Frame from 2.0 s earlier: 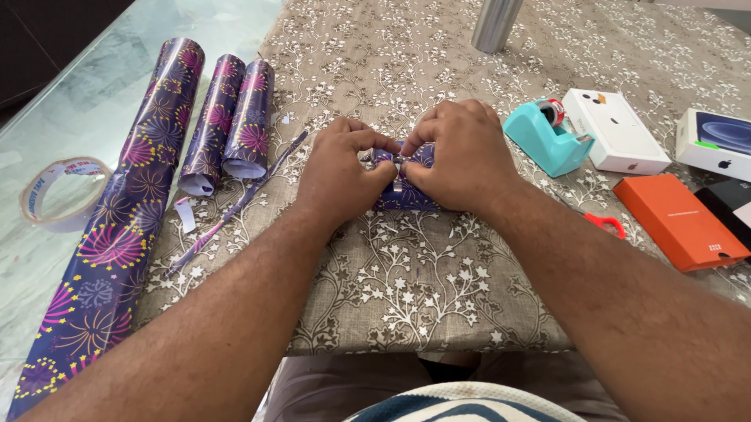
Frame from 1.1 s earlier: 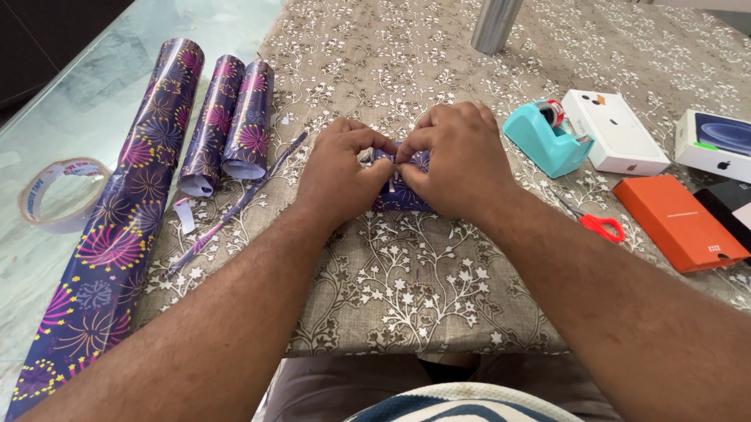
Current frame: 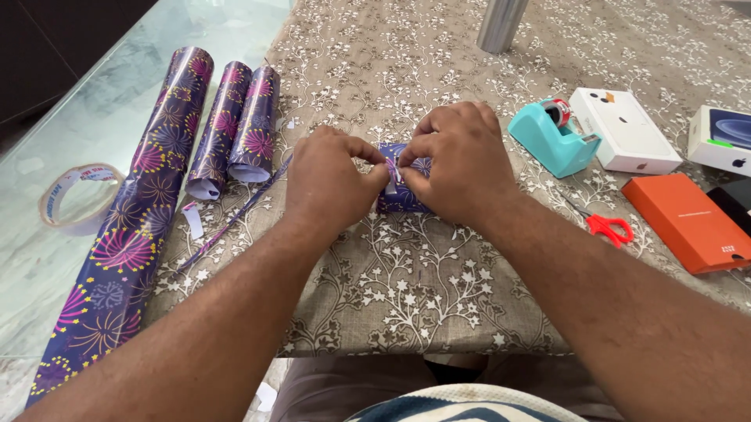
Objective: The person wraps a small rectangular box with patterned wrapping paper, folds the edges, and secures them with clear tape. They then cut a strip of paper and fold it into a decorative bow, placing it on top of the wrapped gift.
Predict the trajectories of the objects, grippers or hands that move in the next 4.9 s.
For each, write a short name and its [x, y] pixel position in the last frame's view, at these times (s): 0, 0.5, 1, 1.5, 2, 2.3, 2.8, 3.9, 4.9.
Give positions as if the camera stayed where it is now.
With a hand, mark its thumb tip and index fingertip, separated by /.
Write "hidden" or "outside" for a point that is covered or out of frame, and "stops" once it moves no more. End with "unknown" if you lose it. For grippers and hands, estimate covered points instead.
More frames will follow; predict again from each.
left hand: [387, 171]/[381, 164] [382, 188]/[384, 170] [383, 185]/[381, 169] [386, 174]/[394, 155] [387, 170]/[392, 158] [385, 169]/[392, 159] [385, 170]/[389, 162] [388, 177]/[388, 170] [358, 181]/[392, 175]
right hand: [403, 173]/[407, 162] [405, 174]/[407, 165] [402, 172]/[408, 164] [418, 163]/[417, 151] [416, 172]/[412, 157] [413, 174]/[411, 157] [412, 175]/[412, 156] [406, 169]/[407, 155] [421, 189]/[412, 176]

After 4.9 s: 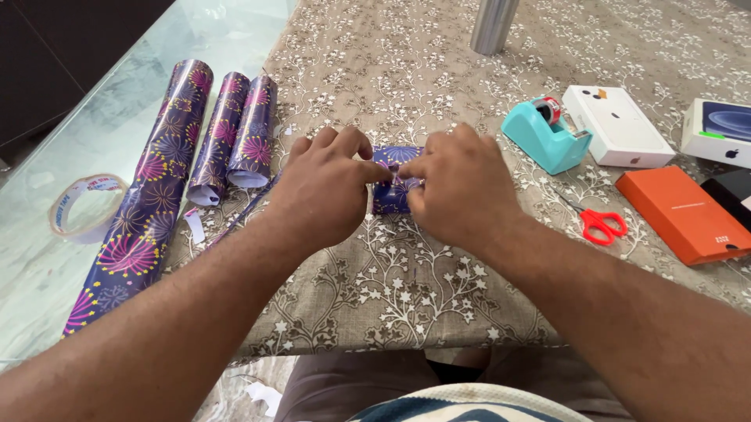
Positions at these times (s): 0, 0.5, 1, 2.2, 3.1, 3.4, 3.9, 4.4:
box wrapped in purple fireworks paper: [438, 179] [438, 179] [438, 179] [438, 179] [438, 179] [436, 181] [427, 185] [422, 206]
small folded paper bow: [395, 175] [387, 175] [389, 175] [395, 175] [395, 175] [395, 176] [396, 147] [427, 153]
left hand: [353, 185]/[387, 177] [357, 191]/[378, 180] [362, 195]/[380, 176] [367, 186]/[381, 163] [372, 191]/[377, 148] [386, 224]/[360, 134] [365, 179]/[340, 132] [405, 211]/[367, 164]
right hand: [416, 191]/[407, 178] [410, 206]/[402, 179] [410, 206]/[400, 179] [433, 186]/[422, 174] [497, 168]/[508, 130] [484, 217]/[484, 127] [444, 227]/[483, 158] [470, 173]/[477, 155]

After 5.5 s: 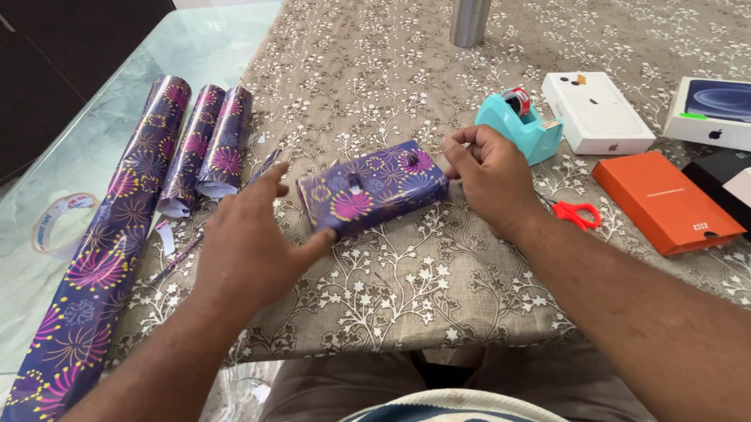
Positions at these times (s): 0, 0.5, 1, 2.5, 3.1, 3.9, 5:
box wrapped in purple fireworks paper: [372, 189] [367, 187] [392, 180] [407, 258] stops
long thin strip of wrapping paper: [204, 231] hidden hidden [247, 220] [223, 237] [325, 275] [391, 282]
small folded paper bow: [412, 159] [407, 161] [436, 158] [463, 239] stops
left hand: [330, 240]/[279, 158] [313, 241]/[277, 149] [335, 227]/[312, 134] [242, 239]/[238, 220] [226, 245]/[206, 247] [345, 265]/[351, 269] [343, 271]/[348, 287]
right hand: [446, 146]/[446, 146] [414, 210]/[425, 121] [443, 177]/[453, 119] [471, 228]/[479, 225] [438, 263]/[452, 254] [409, 250]/[414, 248] [445, 216]/[439, 220]

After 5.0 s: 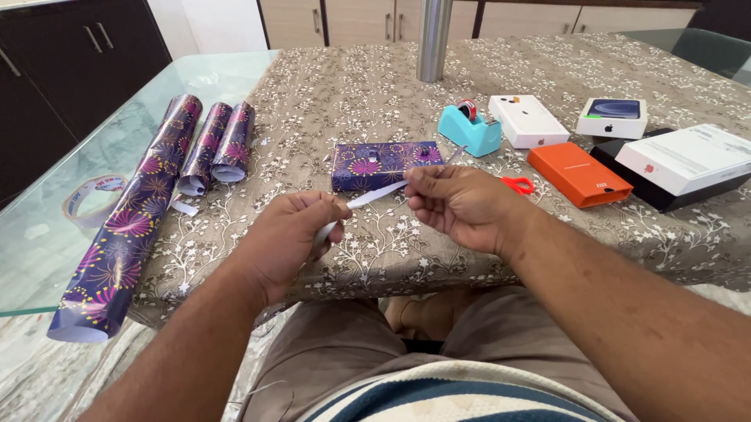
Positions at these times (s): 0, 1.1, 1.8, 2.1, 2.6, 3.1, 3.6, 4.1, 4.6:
long thin strip of wrapping paper: [378, 193] [373, 238] [393, 244] [395, 245] [395, 243] [395, 244] [386, 253] [383, 251] [363, 258]
left hand: [341, 210]/[345, 221] [400, 194]/[401, 196] [394, 182]/[395, 195] [399, 174]/[396, 198] [396, 181]/[394, 194] [399, 185]/[398, 195] [398, 189]/[401, 201] [392, 197]/[395, 207] [398, 191]/[397, 206]
right hand: [417, 173]/[413, 180] [403, 175]/[412, 180] [405, 187]/[405, 181] [401, 188]/[399, 185] [404, 191]/[398, 181] [409, 185]/[401, 177] [406, 190]/[390, 183] [408, 199]/[391, 188] [410, 193]/[397, 188]

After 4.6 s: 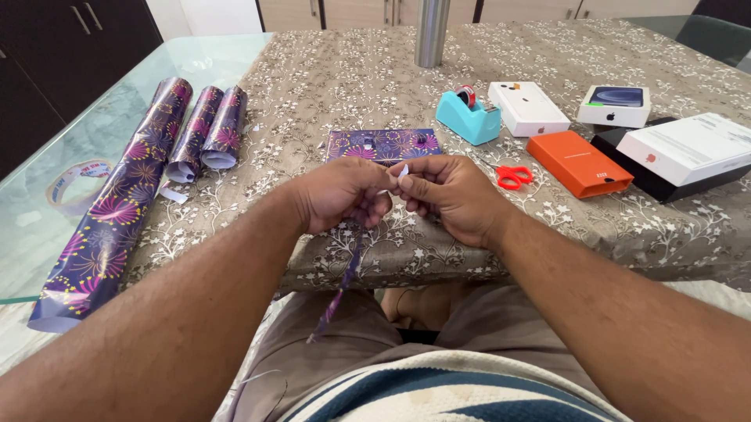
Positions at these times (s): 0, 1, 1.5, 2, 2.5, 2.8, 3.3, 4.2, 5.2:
long thin strip of wrapping paper: [357, 247] [347, 246] [345, 245] [342, 239] [344, 237] [341, 238] [342, 239] [333, 232] [361, 222]
left hand: [392, 179]/[391, 194] [407, 184]/[399, 201] [401, 190]/[398, 201] [397, 168]/[395, 181] [389, 167]/[388, 182] [387, 170]/[381, 183] [391, 171]/[386, 188] [379, 158]/[387, 173] [399, 129]/[396, 155]
right hand: [405, 180]/[392, 176] [404, 198]/[405, 189] [406, 199]/[405, 189] [407, 179]/[400, 163] [403, 172]/[390, 160] [396, 176]/[389, 166] [397, 181]/[393, 166] [398, 159]/[393, 151] [421, 141]/[405, 128]

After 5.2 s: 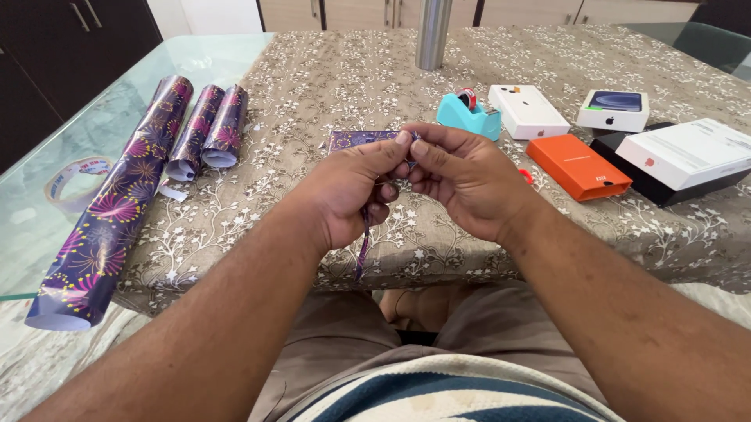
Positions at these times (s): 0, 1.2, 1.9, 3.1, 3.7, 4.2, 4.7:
long thin strip of wrapping paper: [365, 225] [368, 231] [411, 178] [405, 180] [403, 171] [409, 188] [379, 206]
left hand: [404, 134]/[400, 160] [402, 145]/[406, 162] [413, 172]/[411, 186] [402, 168]/[402, 186] [397, 161]/[393, 187] [407, 182]/[403, 197] [397, 150]/[395, 172]
right hand: [425, 146]/[409, 133] [423, 155]/[405, 140] [415, 184]/[411, 165] [411, 182]/[407, 163] [413, 172]/[406, 161] [414, 196]/[409, 178] [419, 164]/[404, 147]

